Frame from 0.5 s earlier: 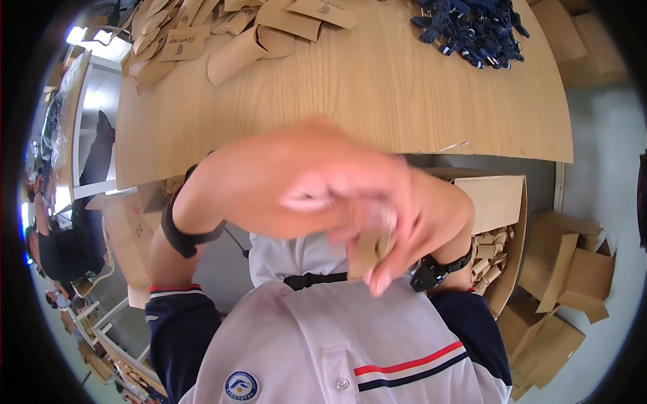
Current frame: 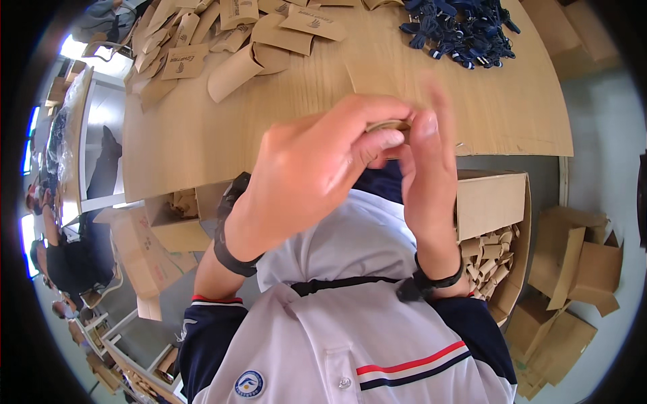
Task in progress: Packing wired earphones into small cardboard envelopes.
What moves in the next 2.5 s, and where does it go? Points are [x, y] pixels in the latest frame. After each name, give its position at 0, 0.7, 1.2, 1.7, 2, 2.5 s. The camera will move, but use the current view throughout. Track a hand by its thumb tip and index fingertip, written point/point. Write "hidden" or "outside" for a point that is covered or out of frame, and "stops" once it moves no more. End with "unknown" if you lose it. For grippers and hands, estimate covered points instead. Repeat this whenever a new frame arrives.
small brown cardboard envelope: [389, 127] [534, 257] hidden hidden hidden hidden
bundled dark blue wired earphones: hidden hidden hidden outside outside [370, 38]
left hand: [390, 140]/[392, 113] [319, 150]/[314, 99] [306, 147]/[305, 110] [312, 152]/[310, 109] [368, 47]/outside outside
right hand: [416, 104]/[381, 86] [528, 270]/[521, 272] [450, 28]/[446, 20] outside unknown

